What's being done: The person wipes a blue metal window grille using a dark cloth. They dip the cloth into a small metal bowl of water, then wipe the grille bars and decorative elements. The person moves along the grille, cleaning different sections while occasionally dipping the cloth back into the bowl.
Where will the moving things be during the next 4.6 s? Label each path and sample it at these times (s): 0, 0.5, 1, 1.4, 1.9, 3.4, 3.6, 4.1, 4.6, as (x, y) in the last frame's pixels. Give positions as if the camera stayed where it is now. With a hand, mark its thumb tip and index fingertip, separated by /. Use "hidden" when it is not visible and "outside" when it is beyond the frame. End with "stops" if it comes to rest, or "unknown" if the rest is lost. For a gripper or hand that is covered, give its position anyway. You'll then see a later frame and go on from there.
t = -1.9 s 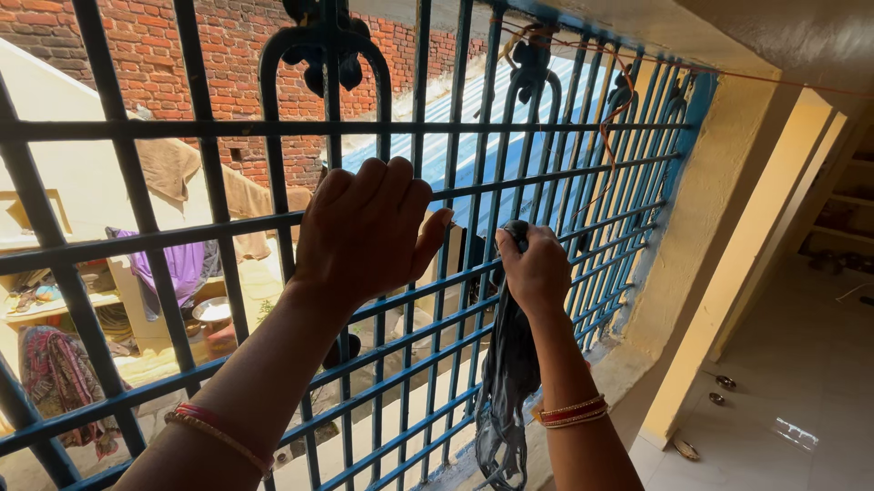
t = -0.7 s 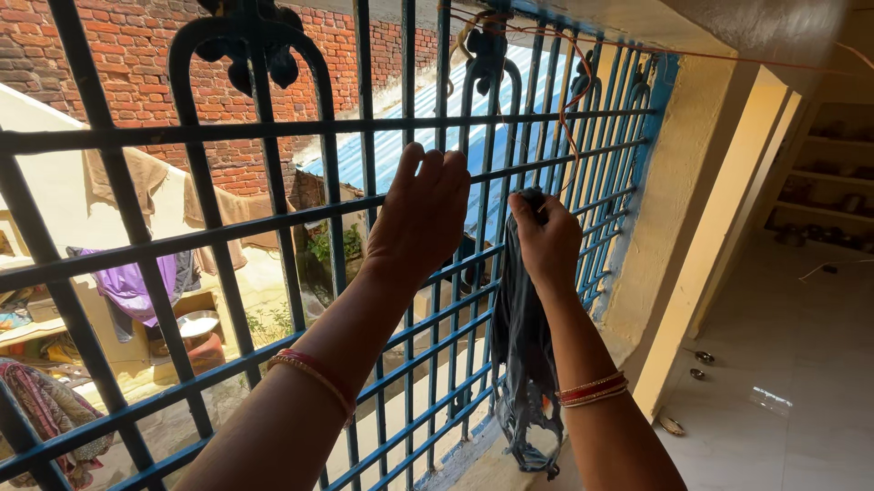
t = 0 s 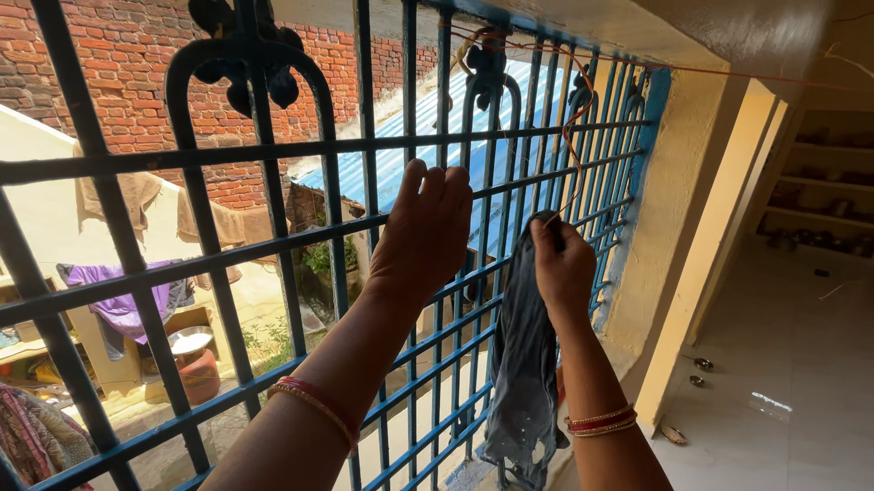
dark tattered cloth: (526, 355) (524, 344) (538, 322) (522, 317) (494, 322) (498, 318) (508, 301) (519, 262) (519, 256)
left hand: (450, 206)/(435, 196) (453, 209)/(434, 207) (458, 216)/(436, 206) (461, 217)/(434, 210) (456, 215)/(436, 197) (464, 223)/(436, 198) (458, 233)/(434, 221) (438, 144)/(424, 90) (455, 155)/(401, 118)
right hand: (535, 225)/(534, 239) (510, 216)/(519, 227) (531, 161)/(528, 174) (505, 159)/(515, 167) (475, 164)/(494, 171) (480, 172)/(492, 186) (502, 150)/(511, 166) (498, 102)/(512, 130) (508, 95)/(503, 96)

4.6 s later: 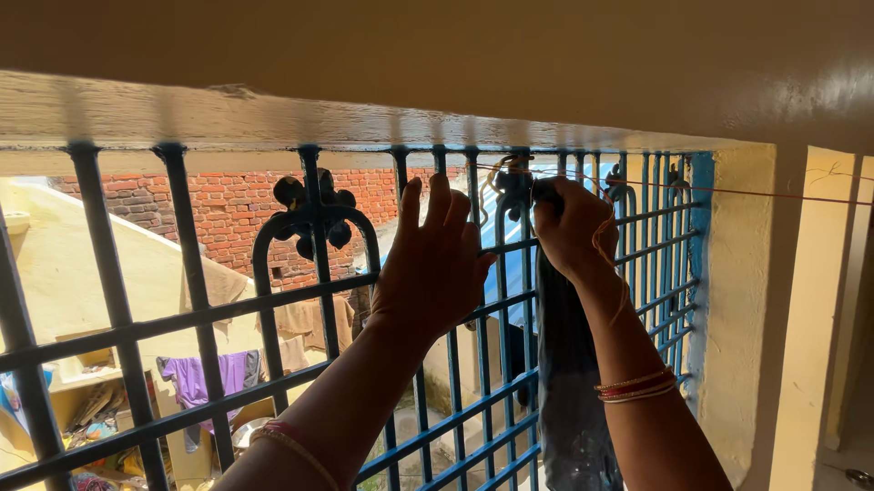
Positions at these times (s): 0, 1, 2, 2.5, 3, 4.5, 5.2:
dark tattered cloth: (568, 348) (548, 380) (498, 374) (609, 327) (569, 340) (595, 348) (589, 364)
left hand: (496, 258)/(448, 228) (496, 266)/(457, 215) (480, 274)/(487, 181) (493, 273)/(478, 198) (482, 268)/(463, 246) (480, 266)/(465, 243) (514, 289)/(503, 201)
right hand: (545, 199)/(540, 199) (519, 250)/(494, 234) (498, 233)/(497, 228) (601, 156)/(604, 166) (554, 175)/(563, 187) (579, 183)/(585, 197) (572, 200)/(581, 221)

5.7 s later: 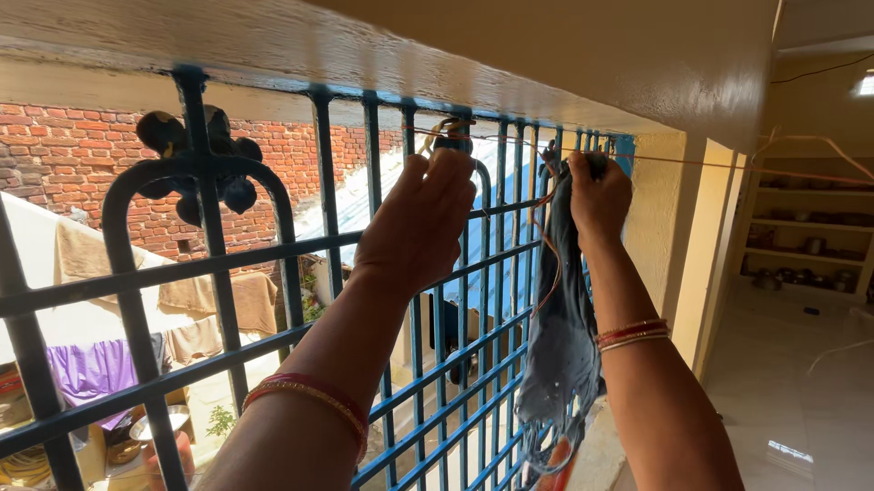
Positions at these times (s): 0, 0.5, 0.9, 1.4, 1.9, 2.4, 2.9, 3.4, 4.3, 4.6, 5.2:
dark tattered cloth: (560, 321) (542, 320) (551, 318) (542, 326) (549, 303) (552, 313) (524, 344) (527, 371) (535, 358) (531, 366) (511, 387)
left hand: (435, 213)/(436, 192) (436, 217)/(428, 200) (433, 224)/(420, 206) (435, 222)/(420, 199) (434, 217)/(421, 203) (439, 223)/(423, 206) (442, 221)/(427, 199) (435, 228)/(421, 205) (440, 214)/(429, 189) (442, 214)/(431, 195) (446, 207)/(435, 193)
right hand: (573, 157)/(574, 174) (531, 170)/(537, 186) (530, 159)/(536, 171) (530, 168)/(532, 186) (533, 139)/(544, 158) (542, 155)/(547, 171) (524, 182)/(527, 193) (522, 230)/(515, 205) (525, 206)/(523, 181) (511, 216)/(514, 191) (497, 239)/(505, 224)

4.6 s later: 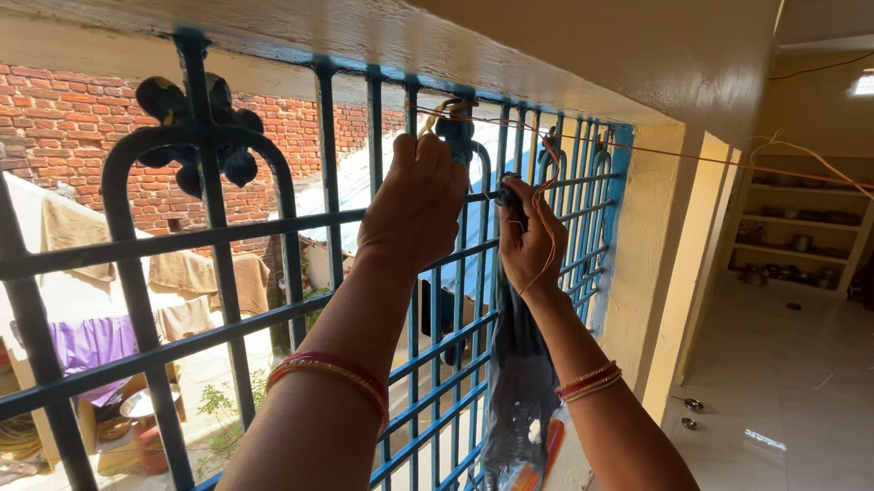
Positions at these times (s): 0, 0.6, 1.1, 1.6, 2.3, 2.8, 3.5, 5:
dark tattered cloth: (519, 352) (499, 372) (511, 360) (512, 367) (505, 364) (503, 366) (492, 370) (529, 376)
right hand: (503, 205)/(507, 180) (489, 227)/(497, 213) (502, 199)/(513, 208) (492, 203)/(502, 211) (488, 206)/(498, 218) (490, 210)/(496, 221) (481, 206)/(487, 220) (538, 252)/(541, 227)

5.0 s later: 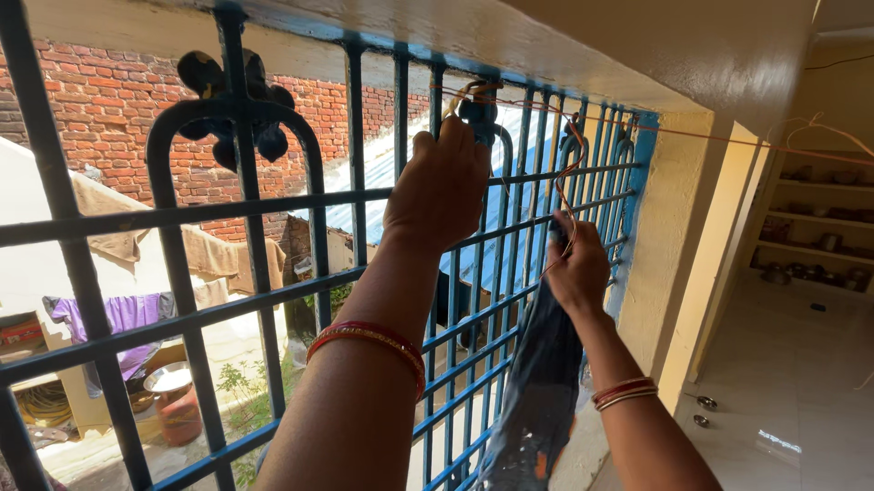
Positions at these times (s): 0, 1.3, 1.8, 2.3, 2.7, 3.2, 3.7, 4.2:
dark tattered cloth: (542, 361) (490, 354) (485, 356) (507, 338) (506, 358) (474, 353) stops
left hand: (469, 178)/(449, 167) (467, 198)/(463, 157) (426, 189)/(392, 123) (421, 191)/(380, 183) (420, 188)/(384, 184) (414, 168)/(396, 179) (422, 156)/(432, 146) (419, 143)/(418, 130)
right hand: (556, 239)/(560, 214) (464, 209)/(483, 225) (479, 219)/(494, 227) (518, 196)/(524, 203) (485, 229)/(496, 228) (461, 188)/(472, 205) (455, 213)/(471, 223) (455, 204)/(468, 226)

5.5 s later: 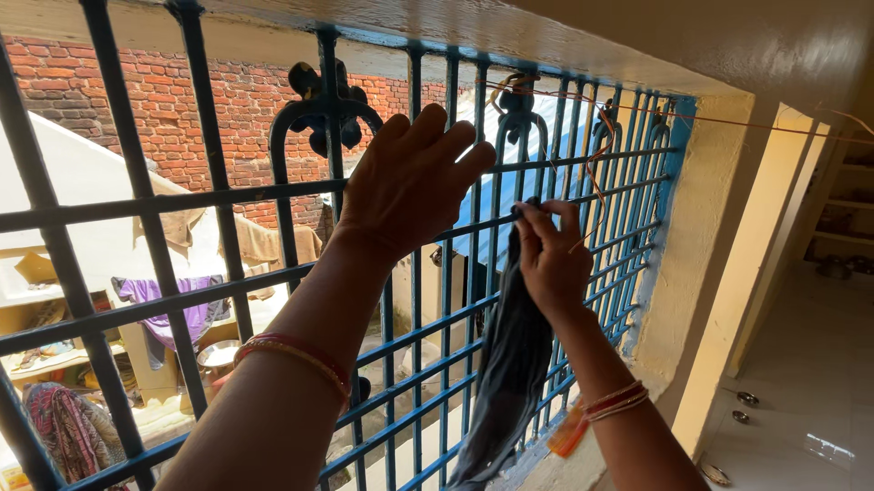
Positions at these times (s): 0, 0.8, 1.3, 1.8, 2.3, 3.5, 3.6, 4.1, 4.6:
dark tattered cloth: (512, 352) (515, 372) (505, 391) (505, 382) (524, 389) (494, 370) (478, 379) (473, 377) (516, 383)
left hand: (454, 160)/(472, 159) (458, 161)/(475, 167) (467, 162)/(476, 162) (454, 161)/(464, 143) (458, 165)/(456, 151) (460, 147)/(464, 128) (466, 154)/(460, 129) (461, 151)/(442, 163) (458, 153)/(439, 163)
right hand: (515, 221)/(518, 209) (507, 239)/(523, 238) (480, 269)/(500, 279) (478, 255)/(495, 267) (511, 263)/(537, 264) (482, 233)/(493, 229) (470, 243)/(494, 236) (441, 247)/(461, 253) (517, 278)/(535, 267)

